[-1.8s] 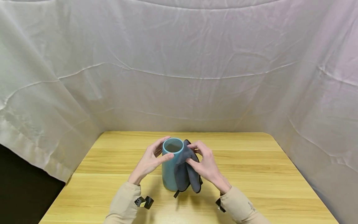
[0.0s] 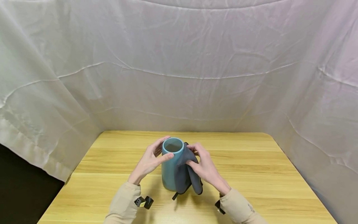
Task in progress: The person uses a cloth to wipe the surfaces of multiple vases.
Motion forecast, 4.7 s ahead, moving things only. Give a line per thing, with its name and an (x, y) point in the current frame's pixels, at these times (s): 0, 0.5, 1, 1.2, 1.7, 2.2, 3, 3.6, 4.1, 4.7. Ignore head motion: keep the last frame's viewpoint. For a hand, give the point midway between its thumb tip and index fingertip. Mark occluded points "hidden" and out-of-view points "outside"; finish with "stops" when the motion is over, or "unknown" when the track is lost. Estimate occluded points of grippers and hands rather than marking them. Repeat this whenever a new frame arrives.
right hand: (186, 154) (186, 152) (188, 160) (189, 164) (189, 164) (187, 156) (188, 163) (189, 165) (187, 155) (188, 158)

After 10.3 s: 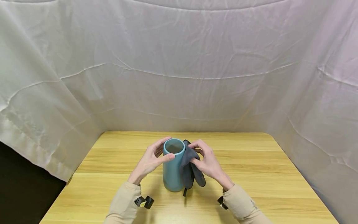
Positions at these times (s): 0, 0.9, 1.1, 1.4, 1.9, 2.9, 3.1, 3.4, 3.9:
dark gray cloth: (190, 166) (191, 175) (191, 175) (191, 174) (190, 166) (190, 171) (190, 174) (191, 174) (190, 165)
right hand: (189, 153) (192, 164) (192, 164) (191, 162) (189, 152) (191, 160) (192, 163) (191, 163) (189, 152)

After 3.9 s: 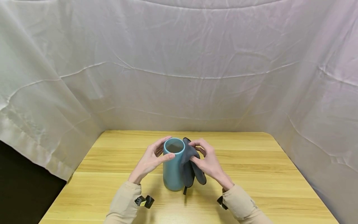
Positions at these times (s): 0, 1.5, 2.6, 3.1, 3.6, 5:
dark gray cloth: (190, 164) (191, 174) (189, 169) (190, 175) stops
right hand: (190, 152) (191, 162) (190, 158) (191, 162) stops

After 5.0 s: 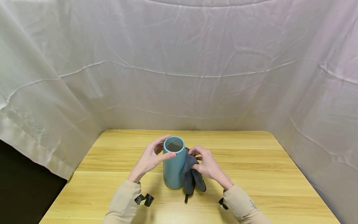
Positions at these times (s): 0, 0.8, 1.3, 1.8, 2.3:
dark gray cloth: (191, 172) (190, 163) (188, 165) (190, 166) hidden
right hand: (191, 160) (189, 150) (187, 149) (187, 155) unknown

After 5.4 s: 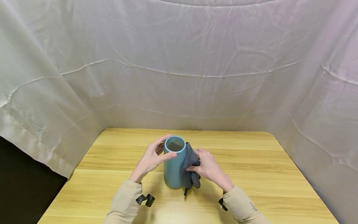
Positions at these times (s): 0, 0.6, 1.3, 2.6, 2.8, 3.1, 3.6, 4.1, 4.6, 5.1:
right hand: (188, 164) (190, 163) (190, 152) (193, 162) (192, 158) (191, 152) (193, 156) (193, 164) (192, 162) (191, 154)

